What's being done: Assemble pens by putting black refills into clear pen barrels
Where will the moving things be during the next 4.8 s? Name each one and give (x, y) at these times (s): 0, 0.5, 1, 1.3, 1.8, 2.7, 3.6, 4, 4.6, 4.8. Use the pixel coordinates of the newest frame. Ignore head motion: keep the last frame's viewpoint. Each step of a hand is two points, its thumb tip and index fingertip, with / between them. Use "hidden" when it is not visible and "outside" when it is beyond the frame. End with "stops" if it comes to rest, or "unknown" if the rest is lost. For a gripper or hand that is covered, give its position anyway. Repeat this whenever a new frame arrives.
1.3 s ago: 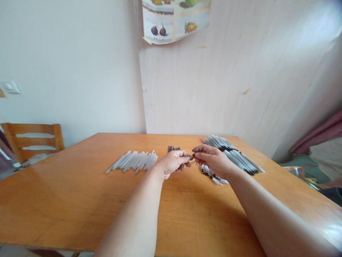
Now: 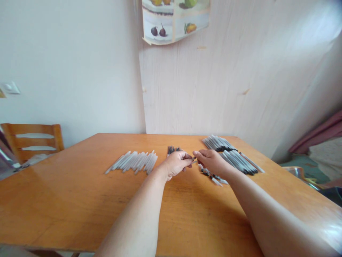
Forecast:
clear pen barrel: (188, 159) (191, 158) (193, 156) (193, 158) (196, 157) (185, 155) (176, 147) (180, 148) (184, 150) (185, 150)
left hand: (195, 160)/(193, 163) (196, 159)/(193, 167) (195, 159)/(193, 165) (194, 156)/(195, 164) (199, 164)/(195, 167) (189, 155)/(186, 154) (180, 147)/(177, 147) (182, 147)/(180, 148) (187, 148)/(184, 149) (188, 149)/(185, 149)
right hand: (195, 153)/(200, 163) (196, 152)/(199, 160) (198, 147)/(202, 157) (200, 146)/(202, 154) (199, 147)/(201, 155) (216, 180)/(219, 181) (199, 156)/(202, 159) stops

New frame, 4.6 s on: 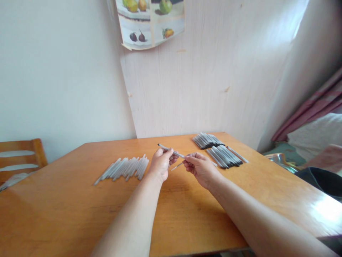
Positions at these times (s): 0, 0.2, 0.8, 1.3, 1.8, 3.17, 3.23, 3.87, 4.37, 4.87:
clear pen barrel: (172, 151) (173, 152) (185, 155) (193, 148) (232, 149) hidden hidden hidden hidden hidden
black pen refill: (178, 166) (178, 166) (178, 166) (178, 166) (178, 166) (178, 166) (178, 166) (178, 166) (172, 169) (166, 172)
left hand: (175, 149)/(172, 150) (176, 150)/(174, 150) (182, 160)/(184, 159) (177, 157)/(177, 149) (165, 157)/(165, 155) (148, 161)/(147, 162) (147, 162)/(146, 163) (149, 160)/(146, 163) (149, 152)/(152, 150) (154, 148)/(153, 153)
right hand: (185, 157)/(188, 159) (186, 156)/(190, 158) (193, 152)/(190, 151) (206, 152)/(208, 156) (237, 154)/(238, 158) (215, 154)/(216, 159) (214, 155)/(214, 159) (186, 166)/(181, 164) (181, 168)/(176, 166) (179, 171)/(174, 168)

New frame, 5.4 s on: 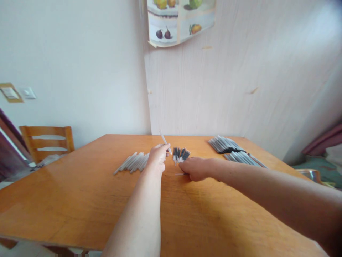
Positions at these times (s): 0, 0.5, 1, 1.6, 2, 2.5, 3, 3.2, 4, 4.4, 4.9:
clear pen barrel: (165, 142) (176, 145) (186, 149) (189, 151) (189, 152) (189, 155) (195, 159) (196, 161) (197, 163) stops
black pen refill: (182, 174) (190, 144) (197, 137) (200, 141) hidden hidden hidden hidden hidden hidden hidden
left hand: (170, 145)/(169, 148) (178, 150)/(178, 152) (183, 157)/(183, 159) (185, 159)/(186, 160) (186, 160)/(187, 160) (187, 162)/(188, 162) (190, 165)/(192, 166) (191, 166)/(192, 167) (190, 168)/(192, 168) (191, 168)/(193, 169) (192, 168)/(195, 169)
right hand: (191, 177)/(185, 173) (193, 140)/(192, 140) (202, 132)/(202, 130) (203, 136)/(203, 134) (211, 156)/(208, 155) (212, 172)/(212, 173) (213, 158)/(210, 156) (212, 159)/(208, 157) (212, 162)/(207, 162) (212, 162)/(208, 162) (211, 159)/(212, 164)

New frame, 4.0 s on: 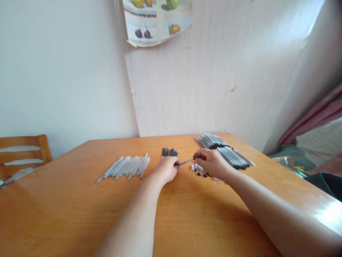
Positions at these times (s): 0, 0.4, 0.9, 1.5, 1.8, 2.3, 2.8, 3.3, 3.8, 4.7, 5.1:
clear pen barrel: (184, 162) (185, 163) (186, 164) (188, 161) (189, 162) (191, 161) (192, 161) (200, 157) (201, 158) (208, 154) (205, 154)
left hand: (178, 168)/(180, 168) (179, 168)/(181, 169) (180, 168)/(183, 169) (184, 167)/(185, 167) (184, 167)/(185, 167) (186, 168)/(186, 168) (188, 168)/(186, 169) (194, 162)/(192, 169) (198, 164)/(196, 166) (191, 169)/(191, 170) (190, 161)/(190, 164)
right hand: (198, 160)/(194, 160) (197, 160)/(194, 160) (196, 157)/(198, 162) (199, 153)/(203, 162) (199, 154)/(205, 162) (201, 153)/(205, 161) (202, 153)/(209, 161) (208, 147)/(212, 155) (206, 148)/(207, 156) (218, 144)/(217, 148) (215, 145)/(214, 149)

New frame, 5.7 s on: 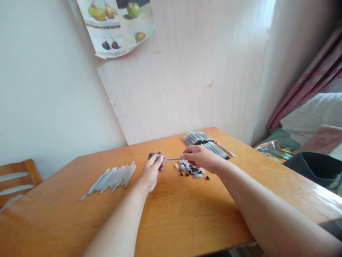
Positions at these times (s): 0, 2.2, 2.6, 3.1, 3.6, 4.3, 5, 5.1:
clear pen barrel: (173, 159) (207, 143) hidden hidden hidden hidden hidden hidden
clear pen barrel: hidden hidden hidden hidden (144, 160) (152, 161) (165, 159) (162, 156)
left hand: (164, 157)/(165, 160) (132, 165)/(130, 164) (131, 171)/(131, 172) (136, 170)/(133, 172) (142, 162)/(142, 161) (155, 166)/(152, 167) (171, 162)/(172, 165) (165, 158)/(169, 159)
right hand: (182, 157)/(184, 160) (207, 144)/(210, 146) (200, 146)/(203, 149) (194, 149)/(198, 153) (191, 151)/(195, 156) (189, 152)/(192, 157) (179, 159)/(179, 160) (181, 154)/(182, 159)

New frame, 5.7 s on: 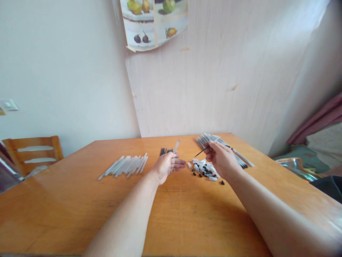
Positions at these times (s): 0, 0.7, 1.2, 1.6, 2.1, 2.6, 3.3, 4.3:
clear pen barrel: (176, 148) (184, 160) (187, 159) (183, 157) (181, 157) (183, 160) (185, 163) (186, 165)
black pen refill: (201, 151) (198, 151) (194, 152) hidden hidden hidden hidden hidden
left hand: (175, 155)/(180, 157) (182, 165)/(183, 170) (189, 165)/(185, 171) (184, 165)/(177, 173) (182, 165)/(176, 172) (183, 167)/(178, 173) (185, 170)/(179, 175) (185, 171)/(179, 174)
right hand: (209, 142)/(206, 146) (208, 142)/(202, 146) (200, 147)/(195, 148) (201, 159)/(199, 158) (196, 171)/(198, 171) (196, 159)/(195, 157) (194, 155)/(193, 153) (195, 155)/(200, 163)

